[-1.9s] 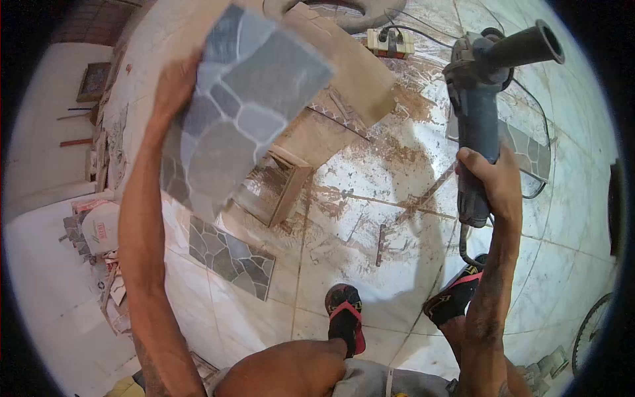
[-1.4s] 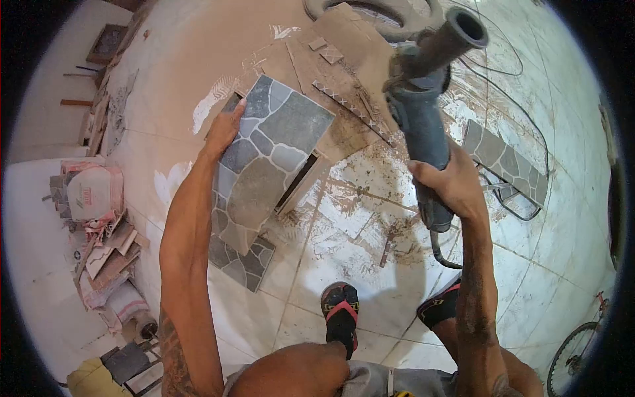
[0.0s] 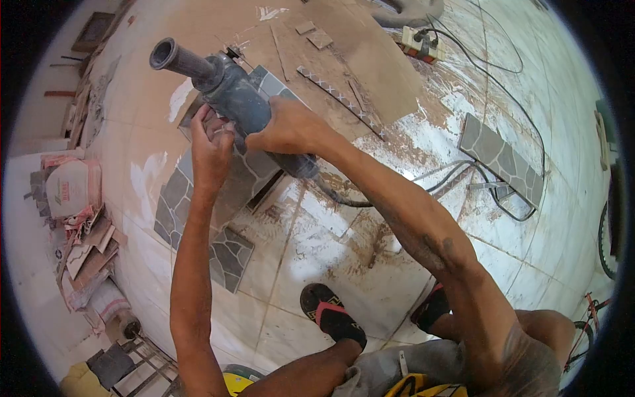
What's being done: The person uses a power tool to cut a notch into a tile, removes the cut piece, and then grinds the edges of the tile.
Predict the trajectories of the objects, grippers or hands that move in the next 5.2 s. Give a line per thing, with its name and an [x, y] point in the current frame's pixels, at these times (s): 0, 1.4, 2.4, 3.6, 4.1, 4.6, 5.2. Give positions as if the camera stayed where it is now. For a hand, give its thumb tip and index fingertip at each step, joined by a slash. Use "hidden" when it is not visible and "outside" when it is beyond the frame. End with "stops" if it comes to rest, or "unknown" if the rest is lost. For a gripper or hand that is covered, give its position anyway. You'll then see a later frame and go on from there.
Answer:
left hand: [227, 122]/[206, 105] [224, 115]/[208, 93] [224, 112]/[210, 91] stops

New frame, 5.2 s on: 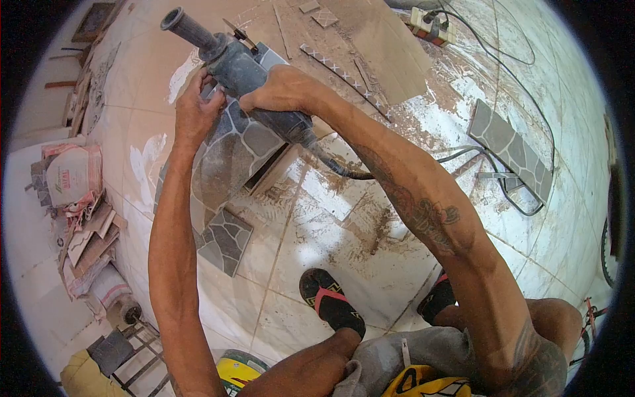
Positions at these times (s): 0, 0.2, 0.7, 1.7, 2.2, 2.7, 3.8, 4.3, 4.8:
gray angle grinder: [245, 77] [245, 77] [245, 77] [246, 77] [246, 78] [247, 78] [285, 57] [398, 49] [422, 65]
left hand: [220, 88]/[211, 68] [220, 87]/[210, 66] [219, 87]/[208, 67] [221, 90]/[211, 70] [220, 89]/[210, 68] [221, 89]/[211, 68] [201, 87]/[188, 80] [221, 88]/[208, 107] [191, 91]/[184, 110]
right hand: [247, 112]/[276, 98] [245, 110]/[275, 98] [242, 109]/[273, 98] [244, 110]/[274, 100] [243, 110]/[273, 102] [245, 112]/[272, 103] [252, 79]/[286, 62] [388, 78]/[400, 77] [416, 90]/[424, 100]

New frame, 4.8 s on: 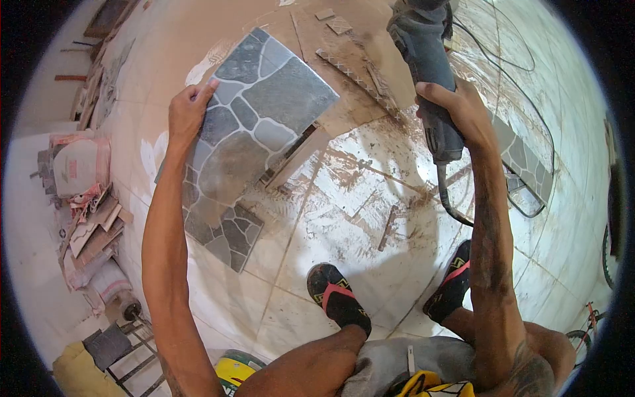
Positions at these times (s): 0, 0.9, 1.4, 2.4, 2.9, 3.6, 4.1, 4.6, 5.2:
gray angle grinder: [430, 67] [431, 70] [418, 61] [407, 68] [377, 75] [259, 66] [225, 67] [192, 64] [187, 96]
large stone-pattern tile: [250, 124] [206, 137] [157, 156] [231, 153] [288, 122] [314, 120] [264, 118] [277, 110] [275, 89]
left hand: [215, 83]/[206, 101] [139, 144]/[151, 161] [103, 183]/[125, 192] [158, 149]/[179, 155] [221, 106]/[237, 118] [240, 93]/[258, 99] [208, 92]/[223, 99] [206, 98]/[218, 103] [180, 88]/[191, 85]
right hand: [424, 89]/[431, 100] [427, 101]/[433, 95] [418, 110]/[424, 92] [407, 118]/[413, 107] [376, 124]/[386, 102] [260, 102]/[295, 79] [227, 99]/[258, 79] [192, 95]/[222, 80] [182, 115]/[208, 106]

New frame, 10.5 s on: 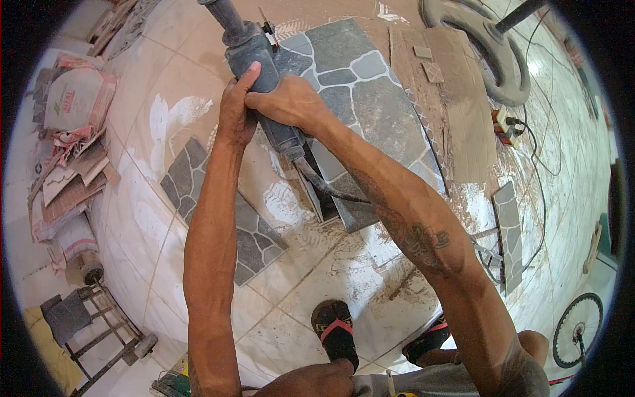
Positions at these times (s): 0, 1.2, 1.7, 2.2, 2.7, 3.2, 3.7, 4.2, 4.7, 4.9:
gray angle grinder: [262, 75] [260, 75] [260, 76] [260, 76] [260, 77] [260, 77] [260, 77] [258, 78] [275, 79] [302, 83]
left hand: [253, 66]/[263, 65] [253, 67]/[263, 68] [254, 68]/[263, 68] [254, 68]/[264, 68] [256, 68]/[265, 69] [255, 68]/[266, 70] [257, 67]/[268, 70] [254, 70]/[263, 70] [258, 80]/[279, 81] [284, 96]/[286, 94]
right hand: [249, 100]/[282, 103] [250, 102]/[280, 106] [249, 101]/[279, 105] [251, 102]/[280, 106] [250, 102]/[280, 105] [250, 103]/[280, 107] [250, 103]/[280, 107] [249, 108]/[281, 106] [261, 109]/[283, 95] [286, 113]/[311, 97]

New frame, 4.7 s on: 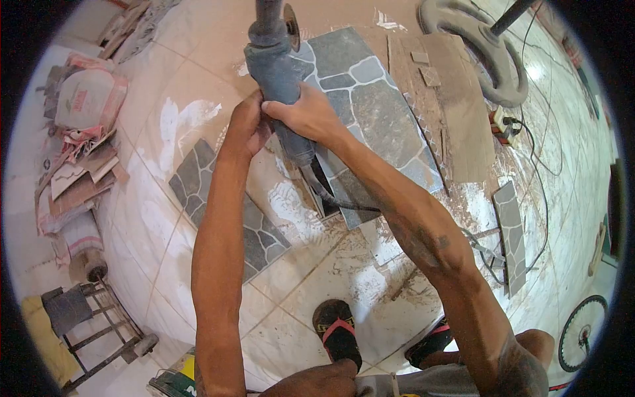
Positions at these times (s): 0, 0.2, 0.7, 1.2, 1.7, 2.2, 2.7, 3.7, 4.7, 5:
gray angle grinder: [280, 81] [304, 85] [475, 102] [512, 236] [510, 276] [504, 279] [503, 278] [500, 278] stops
large stone-pattern tile: [359, 121] [359, 121] [355, 122] [355, 131] [371, 154] [368, 167] [363, 174] [361, 180] [357, 182] [355, 182]
left hand: [265, 83]/[283, 85] [288, 98]/[290, 97] [305, 107]/[307, 114] [290, 95]/[298, 114] [369, 81]/[344, 93] [355, 92]/[344, 106] [347, 99]/[337, 119] [348, 109]/[336, 123] [346, 111]/[332, 131] [343, 113]/[330, 130]
right hand: [267, 108]/[288, 97] [289, 111]/[313, 98] [478, 151]/[488, 115] [510, 277]/[516, 247] [508, 307]/[515, 283] [505, 310]/[509, 287] stops

